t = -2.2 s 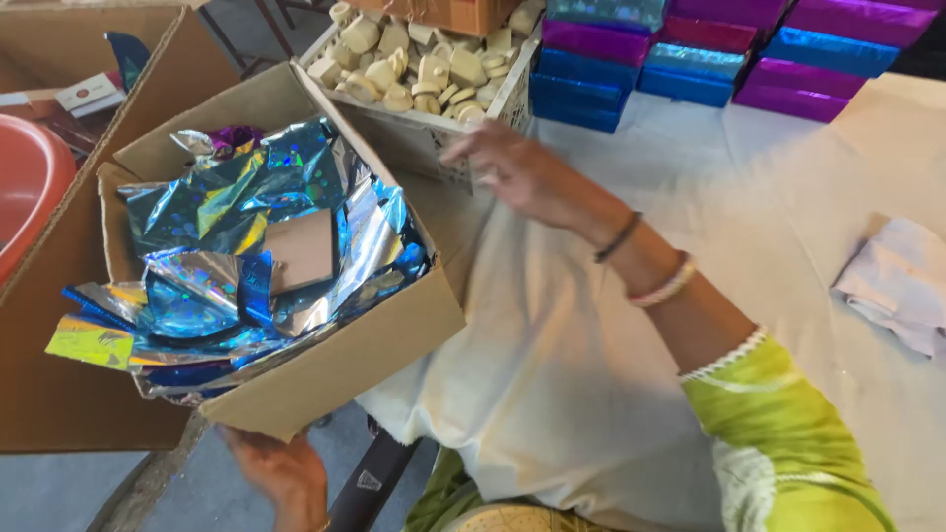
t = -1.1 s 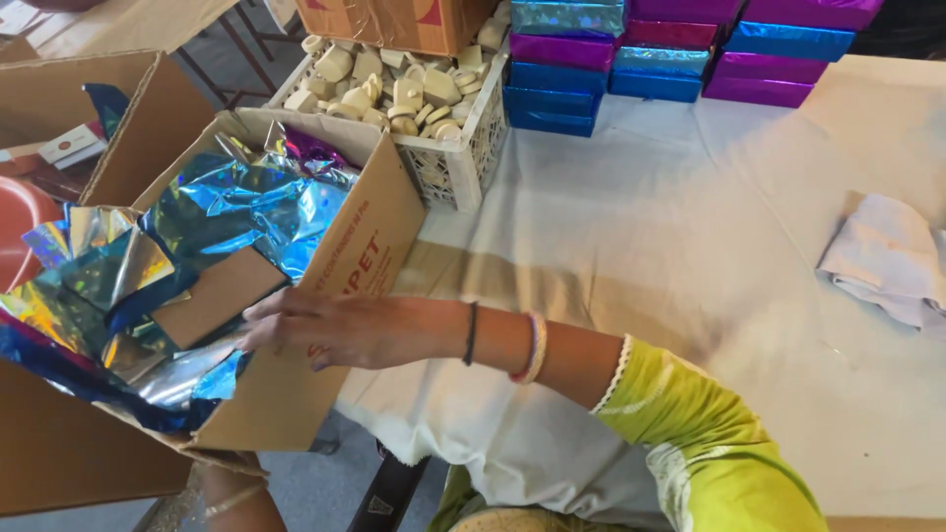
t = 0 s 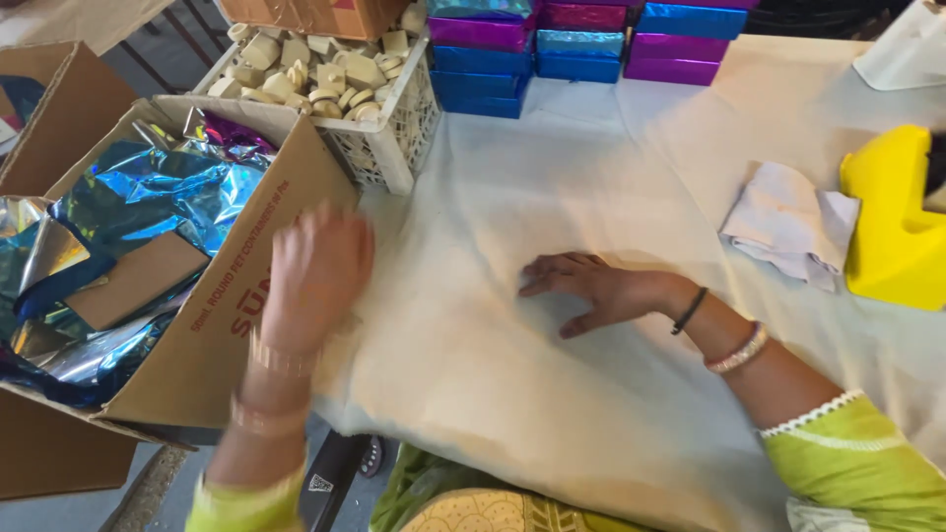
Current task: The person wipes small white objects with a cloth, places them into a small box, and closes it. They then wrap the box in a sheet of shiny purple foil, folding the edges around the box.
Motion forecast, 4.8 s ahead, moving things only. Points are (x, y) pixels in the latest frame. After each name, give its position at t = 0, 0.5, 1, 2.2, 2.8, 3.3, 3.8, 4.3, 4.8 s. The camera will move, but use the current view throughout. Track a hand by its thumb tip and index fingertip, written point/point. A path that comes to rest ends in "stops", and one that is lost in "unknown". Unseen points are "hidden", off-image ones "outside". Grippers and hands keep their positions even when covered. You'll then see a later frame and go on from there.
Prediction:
small white wiping cloth: (788, 225) (788, 225) (788, 225) (788, 225) (788, 225) (788, 225) (808, 218) (755, 140) (722, 168)
pale wooden dreidel: hidden hidden hidden hidden hidden hidden outside (684, 126) (699, 162)
left hand: (365, 228)/(347, 243) (303, 35)/(270, 41) (294, 12)/(293, 47) (290, 74)/(272, 94) (346, 36)/(324, 42) (373, 42)/(338, 31) outside (688, 143)/(667, 109) (696, 182)/(701, 135)
right hand: (565, 339)/(526, 295) (570, 339)/(532, 302) (565, 331)/(530, 296) (399, 317)/(368, 303) (389, 102)/(384, 38) (537, 177)/(522, 145) (809, 199)/(833, 171) (772, 132)/(777, 94) (731, 129)/(705, 128)

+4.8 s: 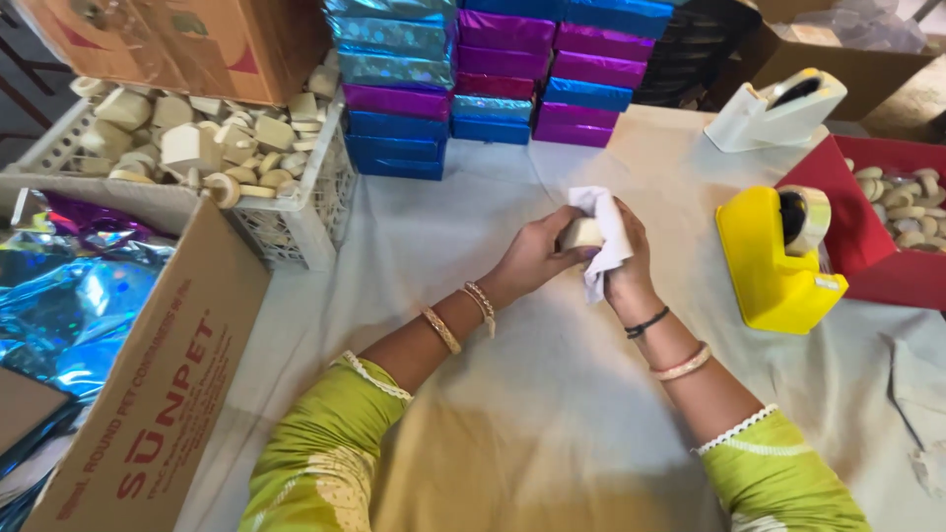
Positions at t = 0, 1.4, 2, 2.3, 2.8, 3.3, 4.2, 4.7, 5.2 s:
small white wiping cloth: (603, 236) (641, 232) (620, 234) (617, 238) (620, 242) (619, 255) (680, 219) (653, 251) (648, 251)
pale wooden dreidel: (584, 233) (551, 241) (543, 262) stops
left hand: (585, 253)/(583, 211) (555, 259)/(557, 224) (280, 176)/(249, 143) (217, 164)/(214, 159) (179, 104)/(177, 89) (135, 133)/(119, 114) (430, 103)/(453, 95) (612, 203)/(624, 192) (613, 213)/(627, 205)
right hand: (606, 204)/(583, 202) (649, 193)/(632, 198) (649, 192)/(609, 195) (645, 194)/(605, 198) (644, 197)/(603, 207) (617, 201)/(598, 230) (701, 185)/(647, 175) (592, 244)/(592, 201) (615, 217)/(587, 228)

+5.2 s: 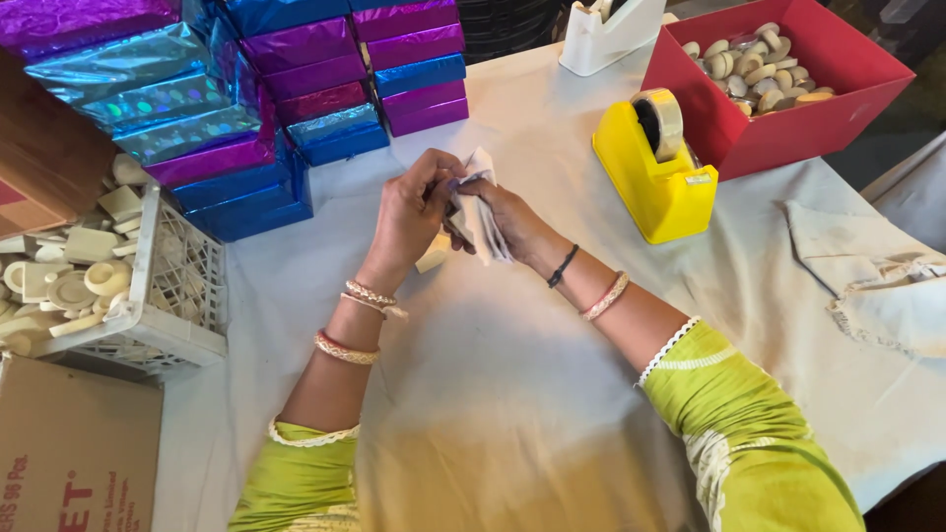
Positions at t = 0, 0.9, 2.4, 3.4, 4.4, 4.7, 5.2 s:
small white wiping cloth: (479, 210) (504, 184) (550, 235) (550, 235) (461, 199) (451, 219) (472, 254)
pale wooden dreidel: hidden (471, 186) (409, 224) stops
left hand: (451, 182)/(456, 170) (478, 205)/(479, 165) (404, 208)/(396, 205) (115, 237)/(117, 239) (452, 186)/(454, 176) (409, 170)/(427, 179) (437, 176)/(449, 189)
right hand: (465, 182)/(447, 202) (501, 157)/(483, 173) (715, 99)/(736, 84) (764, 20)/(770, 13) (463, 202)/(451, 170) (447, 229)/(437, 198) (461, 240)/(453, 215)

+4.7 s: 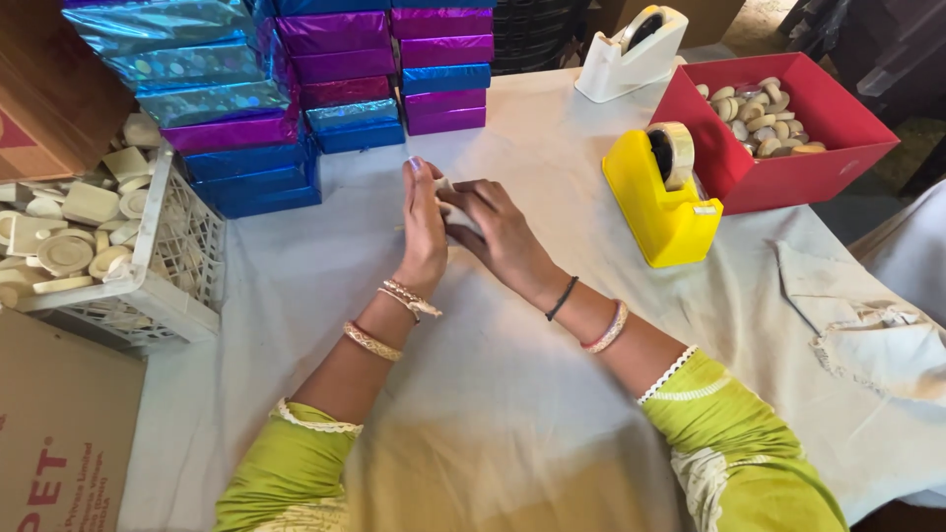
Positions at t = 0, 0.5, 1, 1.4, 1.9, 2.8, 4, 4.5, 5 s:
small white wiping cloth: (458, 216) (472, 252) (495, 201) (493, 213) (543, 191) (545, 192) (483, 201) (522, 205) (614, 231)
small wooden ring: hidden hidden (435, 214) (462, 221) (492, 229) (488, 255) stops
small wooden ring: hidden hidden hidden hidden hidden hidden (451, 191) (468, 216) (479, 221)
left hand: (420, 164)/(435, 176) (448, 173)/(456, 188) (416, 161)/(449, 183) (473, 180)/(479, 174) (500, 229)/(492, 202) (50, 198)/(35, 197) (466, 201)/(473, 165) (478, 231)/(485, 185) (480, 238)/(482, 210)
right hand: (452, 225)/(447, 193) (463, 238)/(459, 212) (479, 198)/(480, 176) (487, 184)/(488, 172) (534, 170)/(543, 148) (532, 198)/(539, 180) (491, 218)/(467, 183) (526, 216)/(517, 198) (485, 268)/(487, 243)

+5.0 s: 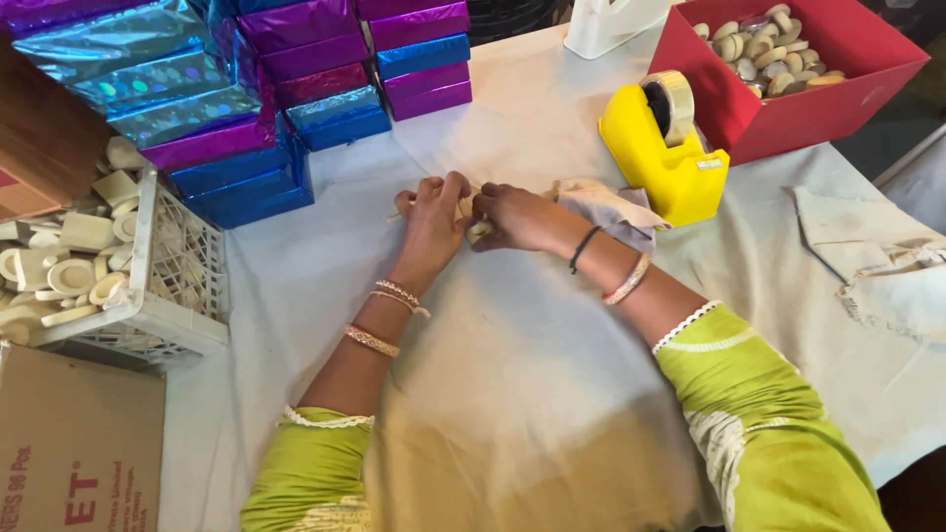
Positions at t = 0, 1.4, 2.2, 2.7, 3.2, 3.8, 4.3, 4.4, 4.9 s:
pale wooden dreidel: hidden (423, 214) hidden hidden hidden (430, 197) (421, 199) (410, 202) (403, 202)
small wooden ring: (482, 231) (523, 178) stops
small wooden ring: (469, 204) (523, 169) stops
small white box base: hidden hidden hidden hidden hidden (908, 495) outside outside (474, 219)
printed white and pink box lid: hidden hidden hidden hidden hidden (915, 505) outside outside (474, 201)
left hand: (471, 221)/(468, 194) (434, 250)/(438, 198) unknown
right hand: (479, 252)/(479, 226) (512, 158)/(515, 105) outside (809, 456)/(810, 458) outside (926, 489)/(940, 493) outside outside (519, 215)/(500, 173)

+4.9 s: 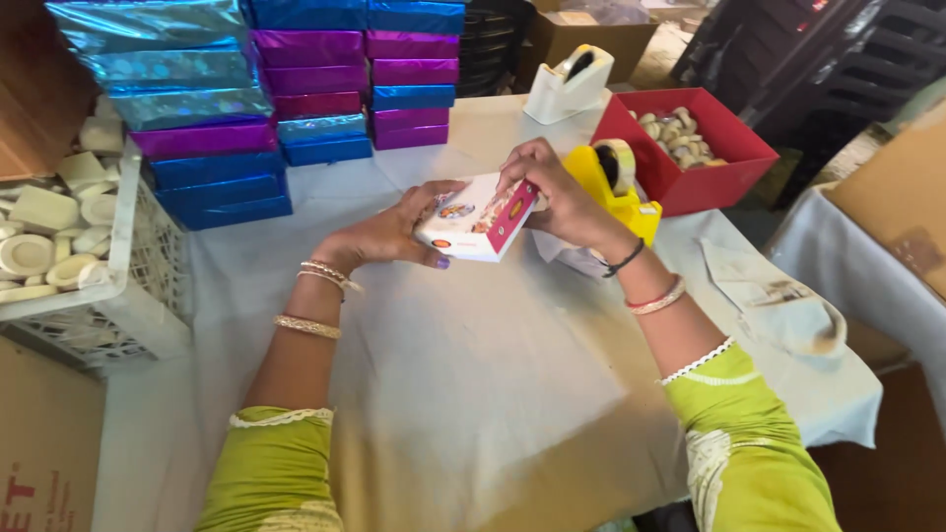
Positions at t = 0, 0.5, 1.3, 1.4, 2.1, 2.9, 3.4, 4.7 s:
pale wooden dreidel: hidden hidden (406, 253) (406, 251) (410, 233) (404, 236) (439, 213) (521, 196)
pale wooden dreidel: (397, 214) (393, 212) hidden hidden hidden (394, 223) (425, 198) (452, 227)
small white box base: (473, 229) (488, 252) (492, 230) (493, 230) (496, 239) stops
printed white and pink box lid: (476, 213) (478, 253) (479, 224) (479, 221) (530, 218) (590, 274) (582, 295) (582, 295)
left hand: (445, 268)/(463, 186) (445, 286)/(468, 213) (444, 239)/(434, 195) (453, 241)/(439, 190) (423, 256)/(431, 241) (401, 257)/(405, 211) (441, 237)/(437, 185) (448, 248)/(449, 213)
right hand: (510, 230)/(503, 191) (514, 295)/(487, 243) (479, 244)/(476, 208) (470, 253)/(476, 198) (543, 201)/(520, 192) (579, 215)/(577, 207) (537, 258)/(534, 229) (533, 191)/(519, 182)

